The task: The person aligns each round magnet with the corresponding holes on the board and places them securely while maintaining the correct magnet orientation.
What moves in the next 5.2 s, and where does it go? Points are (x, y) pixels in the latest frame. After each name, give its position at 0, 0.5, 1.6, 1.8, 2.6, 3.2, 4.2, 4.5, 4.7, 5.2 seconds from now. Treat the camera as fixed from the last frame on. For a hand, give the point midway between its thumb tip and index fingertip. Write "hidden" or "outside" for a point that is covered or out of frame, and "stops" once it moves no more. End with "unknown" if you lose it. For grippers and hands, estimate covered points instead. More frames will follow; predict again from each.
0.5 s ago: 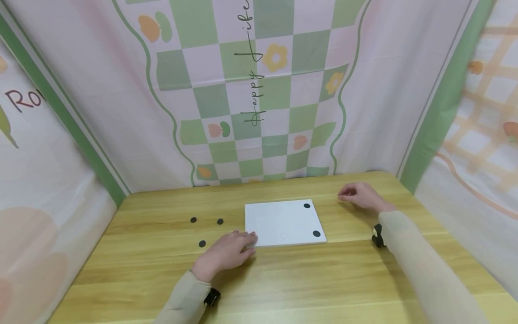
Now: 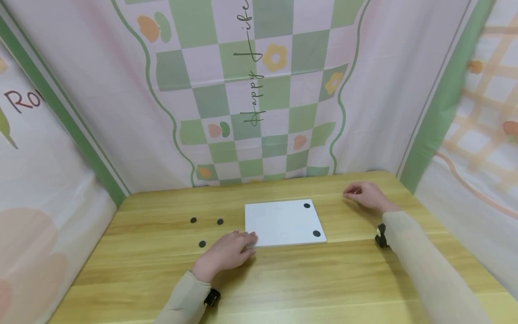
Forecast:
right hand: (354, 195) (359, 194) (365, 196) stops

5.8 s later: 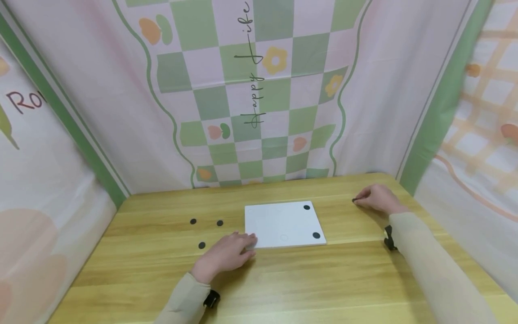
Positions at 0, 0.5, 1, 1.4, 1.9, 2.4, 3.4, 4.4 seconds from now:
round black magnet: (355, 200) (354, 200) (353, 200) (350, 200) (348, 201) (349, 202) (337, 198) (321, 197)
right hand: (366, 202) (366, 202) (365, 203) (362, 203) (361, 203) (361, 204) (349, 201) (333, 198)

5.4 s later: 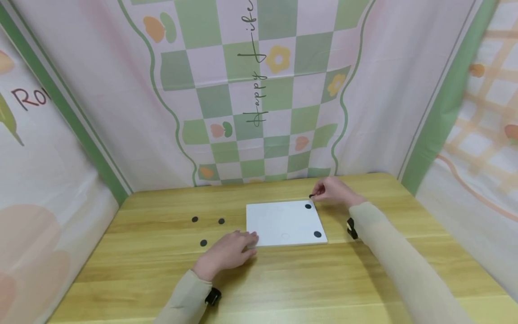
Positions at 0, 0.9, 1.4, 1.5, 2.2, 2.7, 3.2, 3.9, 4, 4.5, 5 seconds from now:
round black magnet: (312, 195) (303, 197) (299, 199) (297, 200) (292, 201) (290, 202) (286, 203) (283, 205) (282, 206) stops
right hand: (323, 198) (314, 199) (311, 201) (310, 201) (304, 202) (302, 203) (298, 203) (295, 206) stops

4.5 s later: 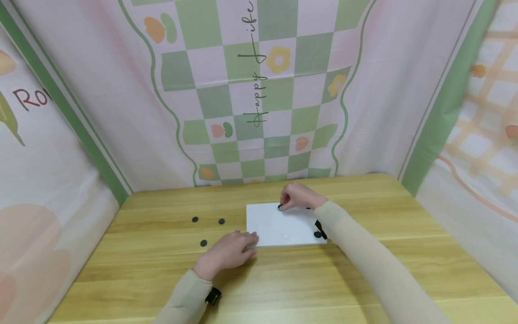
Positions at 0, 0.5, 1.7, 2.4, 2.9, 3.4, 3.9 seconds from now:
right hand: (292, 207) (291, 207) (291, 208) (295, 206) (301, 208) (306, 212) (311, 218)

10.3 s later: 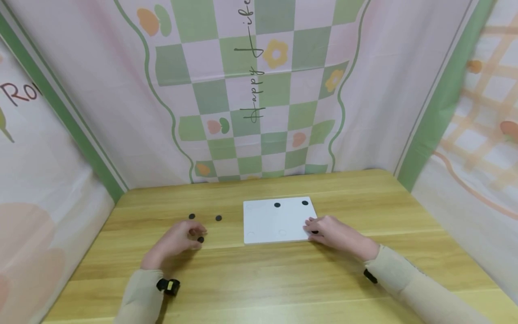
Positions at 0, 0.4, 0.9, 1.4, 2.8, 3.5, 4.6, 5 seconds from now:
round black magnet: (201, 239) (201, 239) (201, 239) (201, 239) (202, 237) (209, 234) (224, 230) (230, 229)
left hand: (215, 240) (214, 238) (214, 238) (213, 238) (214, 238) (221, 235) (236, 232) (243, 231)

